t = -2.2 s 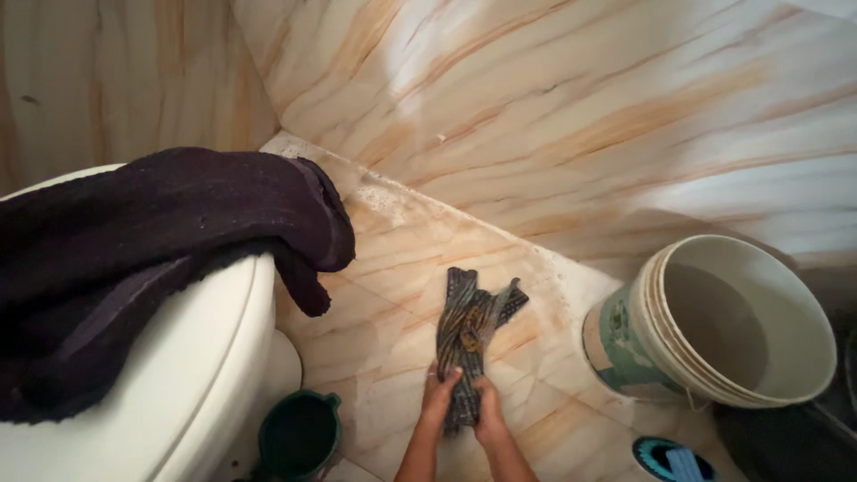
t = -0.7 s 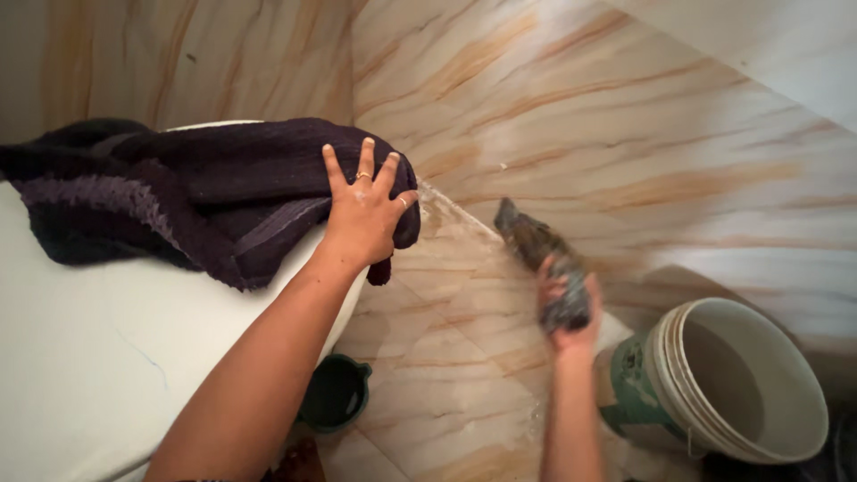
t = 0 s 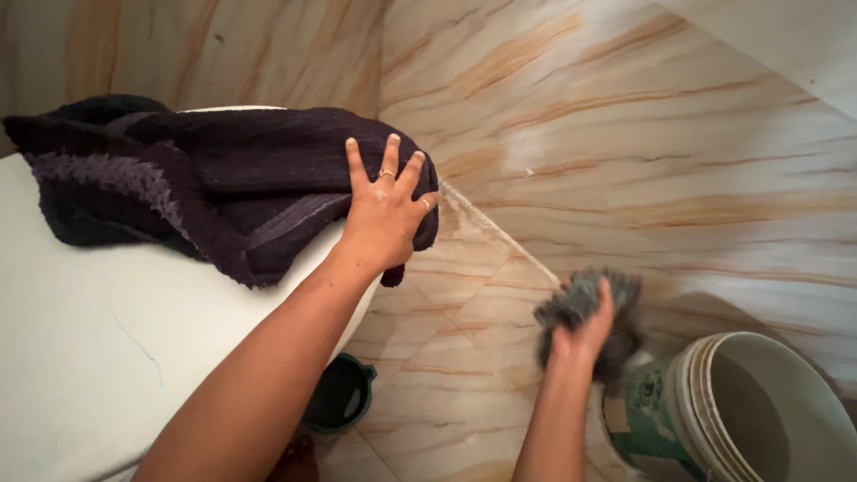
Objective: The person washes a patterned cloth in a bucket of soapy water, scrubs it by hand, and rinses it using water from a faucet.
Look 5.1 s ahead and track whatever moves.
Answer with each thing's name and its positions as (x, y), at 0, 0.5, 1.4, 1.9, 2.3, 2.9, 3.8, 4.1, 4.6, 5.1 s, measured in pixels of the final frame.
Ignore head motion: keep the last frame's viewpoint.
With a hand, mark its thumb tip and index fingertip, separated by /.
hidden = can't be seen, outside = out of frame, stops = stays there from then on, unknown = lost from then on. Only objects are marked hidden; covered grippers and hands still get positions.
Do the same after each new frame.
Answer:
dark patterned cloth: (592, 319) (472, 329) (483, 346) (579, 289) (481, 345) (545, 273) (605, 284) (467, 342) (549, 370) (474, 336)
right hand: (604, 283)/(590, 277) (483, 407)/(472, 376) (512, 359)/(490, 354) (514, 314)/(533, 285) (481, 381)/(503, 350) (494, 341)/(499, 311) (537, 297)/(558, 282) (472, 396)/(461, 356) (586, 370)/(577, 349) (468, 392)/(473, 349)

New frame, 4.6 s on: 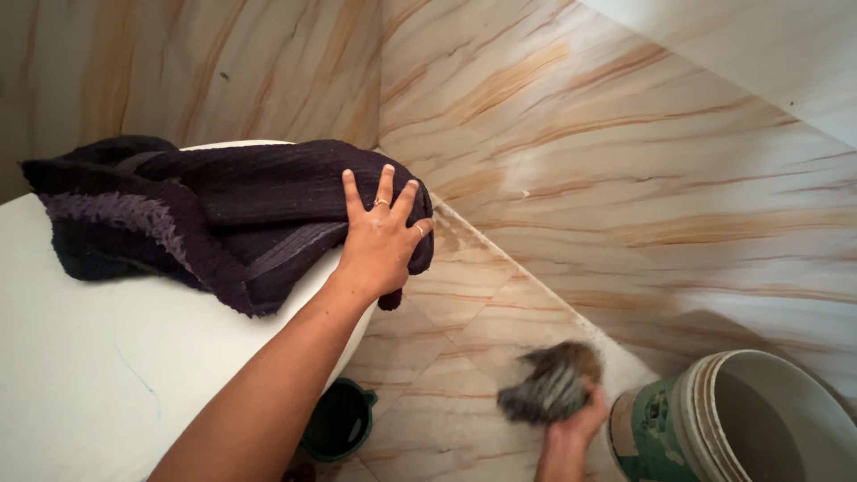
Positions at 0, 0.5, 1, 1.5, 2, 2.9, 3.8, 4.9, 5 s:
dark patterned cloth: (552, 383) (478, 350) (473, 361) (475, 366) (565, 357) (552, 349) (542, 353) (586, 332) (611, 307)
right hand: (589, 382)/(580, 361) (474, 407)/(477, 363) (469, 419)/(474, 383) (459, 418)/(496, 384) (566, 347)/(607, 331) (566, 343)/(581, 331) (564, 344)/(559, 334) (559, 331)/(570, 317) (532, 319)/(564, 301)

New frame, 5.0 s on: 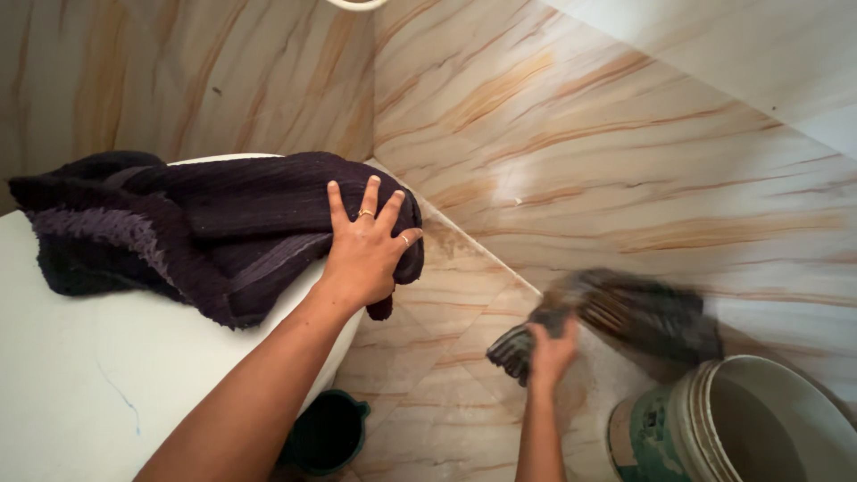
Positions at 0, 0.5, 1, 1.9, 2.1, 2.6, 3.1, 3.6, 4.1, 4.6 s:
dark patterned cloth: (609, 313) (488, 364) (617, 315) (499, 371) (500, 387) (483, 369) (454, 364) (441, 369) stops
white bucket with green label: (734, 426) (734, 426) (734, 426) (734, 426) (734, 426) (734, 426) (734, 426) (731, 408) (738, 425) (742, 429)
left hand: (388, 271)/(417, 234) (391, 274)/(420, 238) (386, 273)/(418, 235) (505, 308)/(524, 291) (505, 364)/(507, 342) (474, 374)/(458, 360) (427, 310)/(401, 306) (490, 413)/(480, 372) (451, 391)/(455, 353) (457, 398)/(459, 359)
right hand: (530, 326)/(563, 308) (493, 393)/(495, 384) (532, 328)/(568, 308) (498, 429)/(519, 409) (494, 441)/(506, 423) (478, 430)/(479, 424) (483, 425)/(495, 416) (671, 371)/(714, 362) (677, 382)/(687, 401) (679, 381)/(690, 399)

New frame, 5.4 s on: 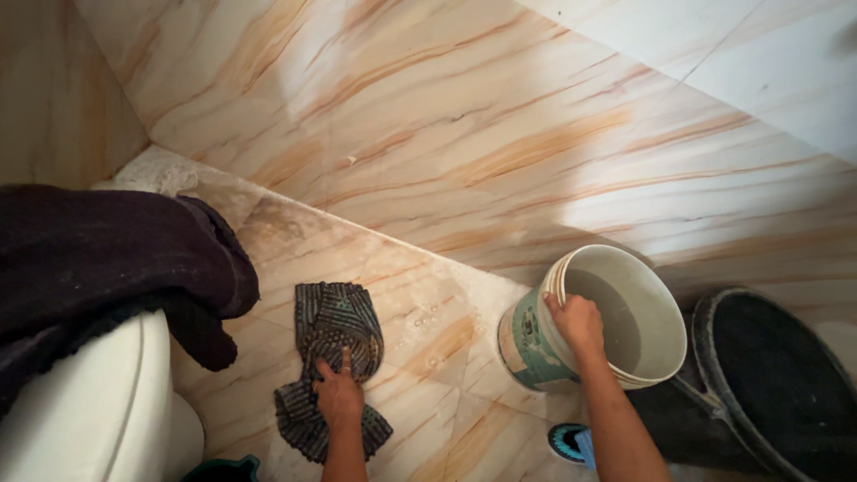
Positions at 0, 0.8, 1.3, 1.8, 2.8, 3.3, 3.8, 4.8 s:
dark patterned cloth: (335, 359) (337, 362) (378, 301) (523, 341) (497, 352) (499, 368) (481, 365) (471, 379)
white bucket with green label: (596, 323) (567, 335) (521, 382) (509, 396) stops
left hand: (352, 388)/(346, 350) (331, 363)/(314, 357) (365, 281)/(354, 253) (526, 312)/(520, 277) (517, 292)/(524, 271) (477, 395)/(520, 392) (443, 367)/(440, 371) (444, 383)/(439, 384)
right hand: (545, 294)/(557, 304) (519, 346)/(536, 357) (446, 417)/(465, 416) (495, 412)/(510, 407) (511, 403)/(507, 395) (530, 397)/(511, 364) (511, 397)/(496, 382) (490, 383)/(481, 354)

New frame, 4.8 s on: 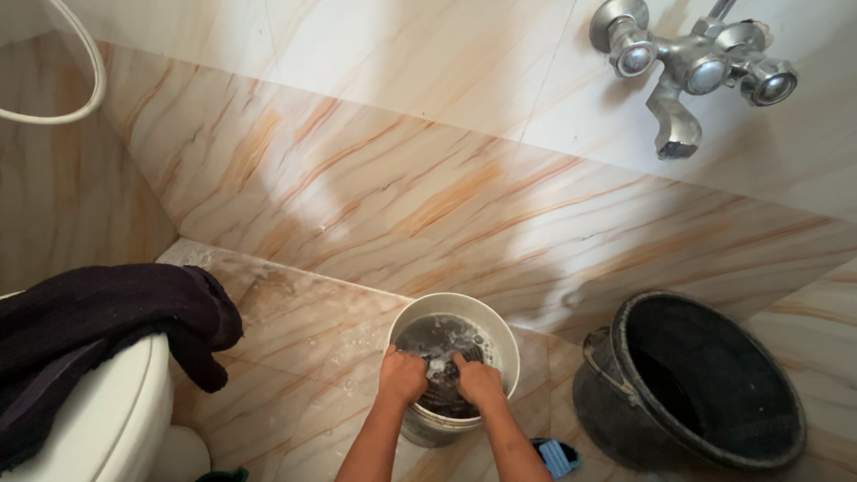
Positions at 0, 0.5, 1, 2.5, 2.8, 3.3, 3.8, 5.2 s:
right hand: (463, 378)/(456, 357) (479, 358)/(478, 348) (468, 393)/(467, 386) (460, 369)/(463, 371) (457, 355)/(468, 349) (459, 353)/(469, 346) (454, 375)/(452, 371) (456, 387)/(451, 377)

